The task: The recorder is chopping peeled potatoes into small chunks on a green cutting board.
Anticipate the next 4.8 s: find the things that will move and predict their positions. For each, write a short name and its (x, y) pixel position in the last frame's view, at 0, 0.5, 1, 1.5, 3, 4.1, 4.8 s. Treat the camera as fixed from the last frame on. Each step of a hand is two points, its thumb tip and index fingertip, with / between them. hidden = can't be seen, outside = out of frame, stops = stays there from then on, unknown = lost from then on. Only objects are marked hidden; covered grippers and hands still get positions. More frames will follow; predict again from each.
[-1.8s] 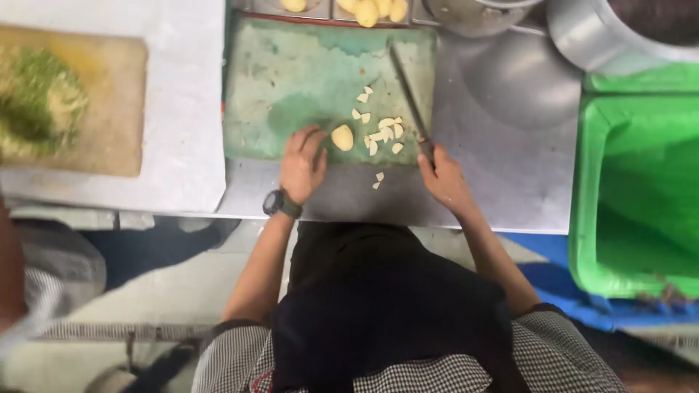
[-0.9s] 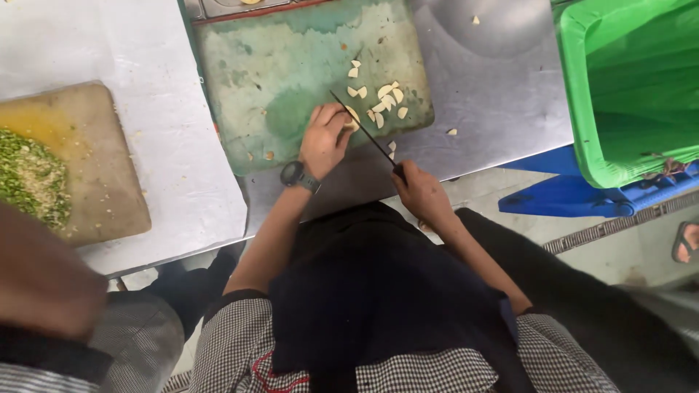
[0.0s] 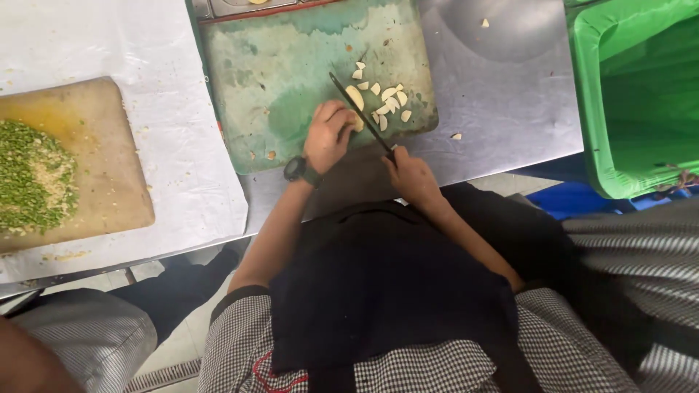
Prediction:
black-handled kitchen knife: (365, 119) (364, 128) (369, 121) (368, 115) (360, 130) (350, 124) (346, 129)
left hand: (351, 126)/(352, 117) (352, 128)/(353, 126) (349, 131)/(347, 121) (337, 132)/(339, 119) (354, 139)/(356, 135) (351, 140)/(351, 136) (350, 140)/(350, 138)
right hand: (384, 160)/(398, 160) (387, 168)/(401, 166) (391, 165)/(406, 164) (392, 157)/(408, 158) (382, 171)/(396, 156) (375, 166)/(390, 164) (370, 172)/(385, 166)

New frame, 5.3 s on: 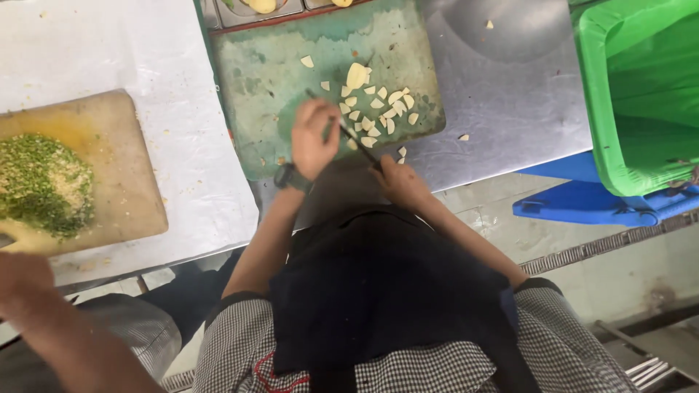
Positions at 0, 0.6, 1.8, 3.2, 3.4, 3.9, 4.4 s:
black-handled kitchen knife: (347, 133) (377, 118) (375, 118) (363, 130) (359, 140) (355, 140) (363, 124)
peeled potato half: (356, 75) (349, 59) (338, 132) (337, 132) (339, 130) (335, 132) (334, 134)
left hand: (335, 120)/(336, 113) (353, 69)/(353, 46) (340, 130)/(334, 118) (328, 138)/(323, 126) (325, 139)/(321, 127) (320, 137)/(317, 122) (327, 139)/(336, 125)
right hand: (371, 171)/(386, 169) (391, 160)/(406, 160) (391, 162)/(403, 161) (388, 173)/(404, 173) stops

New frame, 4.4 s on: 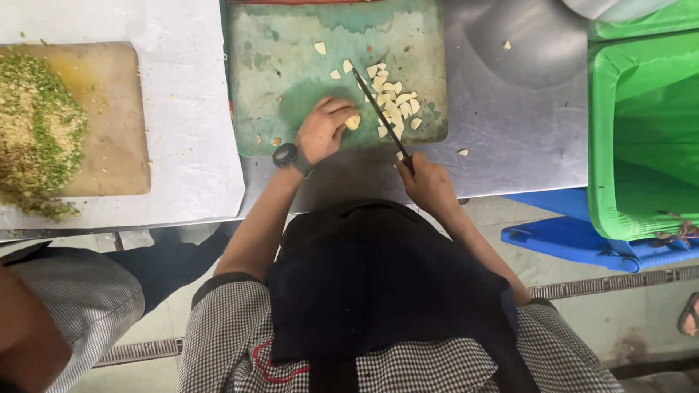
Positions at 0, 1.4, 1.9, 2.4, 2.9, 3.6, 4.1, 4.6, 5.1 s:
black-handled kitchen knife: (381, 116) (370, 129) (368, 124) (364, 128) (360, 125) (355, 107) (444, 118) (456, 114) (460, 107)
peeled potato half: (352, 120) (367, 119) (368, 119) (369, 119) (369, 116) (368, 116) hidden hidden hidden
pile of chopped potato chunks: (393, 102) (393, 102) (393, 102) (393, 102) (393, 102) (393, 102) (393, 108) (422, 106) (430, 106)
left hand: (344, 124)/(356, 112) (361, 130)/(364, 126) (359, 132)/(360, 130) (360, 131)/(362, 127) (360, 131)/(362, 126) (346, 137)/(340, 122) (391, 151)/(377, 73) (417, 102)/(414, 61) (421, 93)/(414, 61)
right hand: (397, 165)/(413, 171) (388, 169)/(404, 166) (387, 169)/(402, 168) (384, 170)/(396, 168) (379, 166)/(394, 165) (376, 146)/(391, 146) (438, 158)/(443, 165) (438, 154)/(434, 160) (444, 145)/(440, 156)

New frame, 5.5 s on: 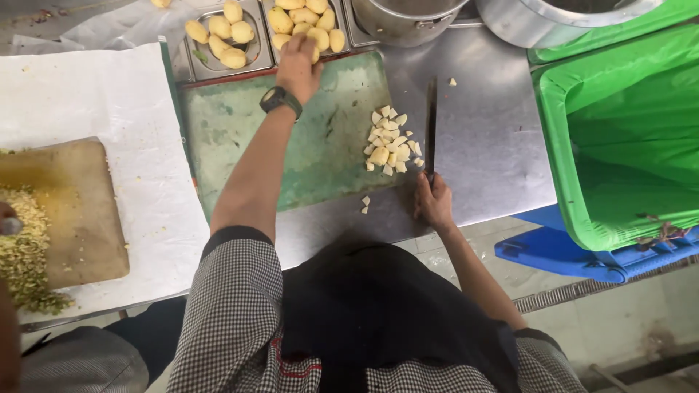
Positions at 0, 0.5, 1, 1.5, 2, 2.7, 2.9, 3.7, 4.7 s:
black-handled kitchen knife: (430, 133) (425, 137) (346, 177) (349, 176) (357, 186) (353, 182) (356, 180) (353, 175) (355, 186)
whole peeled potato: (310, 51) (314, 110) (321, 185) (320, 187) (331, 201) (333, 201) (331, 202) (322, 195) (332, 210)
left hand: (315, 65)/(311, 35) (320, 114)/(311, 98) (330, 178)/(327, 166) (335, 184)/(332, 168) (339, 192)/(338, 184) (339, 192)/(338, 186) (330, 185)/(327, 175) (317, 181)/(312, 158) (337, 195)/(342, 191)
right hand: (419, 174)/(419, 183) (416, 178)/(417, 189) (368, 218)/(382, 217) (366, 210)/(380, 211) (378, 227)/(393, 228) stops

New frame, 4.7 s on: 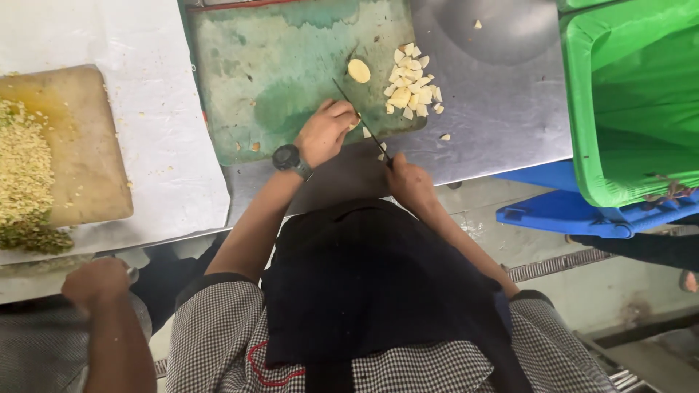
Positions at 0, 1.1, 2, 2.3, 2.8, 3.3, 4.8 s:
black-handled kitchen knife: (365, 126) (360, 115) (354, 115) (353, 122) (361, 108) (341, 134) (362, 104)
peeled potato half: (359, 71) (359, 71) (359, 71) (359, 71) (359, 71) (386, 58) (337, 116)
left hand: (348, 128)/(354, 123) (344, 131)/(352, 126) (348, 130)/(350, 126) (349, 128)/(351, 125) (346, 129)/(348, 125) (365, 77)/(377, 70) (339, 125)/(339, 118)
right hand: (386, 167)/(398, 167) (380, 159)/(394, 160) (373, 160)/(386, 159) (373, 164)/(385, 162) (374, 155)/(384, 157) (351, 159)/(367, 156) (380, 144)/(393, 146)

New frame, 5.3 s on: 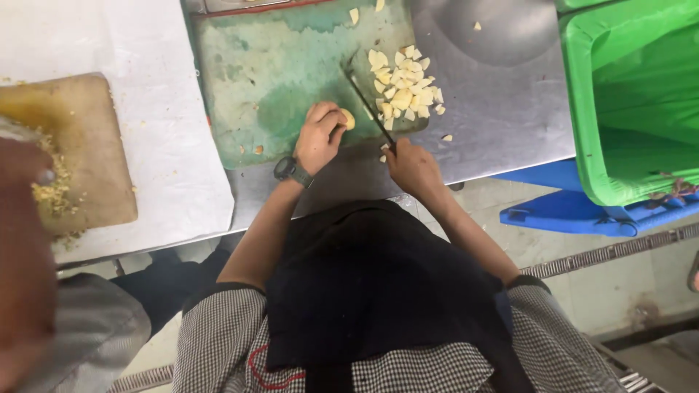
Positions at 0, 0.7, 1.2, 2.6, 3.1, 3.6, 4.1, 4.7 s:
black-handled kitchen knife: (369, 109) (359, 128) (372, 119) (356, 114) (354, 116) (350, 118) (351, 111) (341, 75)
left hand: (343, 125)/(343, 118) (344, 126)/(344, 121) (340, 126)/(344, 106) (348, 127)/(350, 123) (348, 130)/(351, 126) (349, 130)/(352, 127) (347, 133)/(350, 128) (344, 140)/(308, 86)
right hand: (386, 149)/(401, 154) (385, 165)/(397, 163) (391, 158)/(406, 159) (377, 156)/(392, 157) (381, 165)/(387, 159) (371, 161)/(384, 161) (369, 157)/(384, 158) (364, 122)/(379, 120)

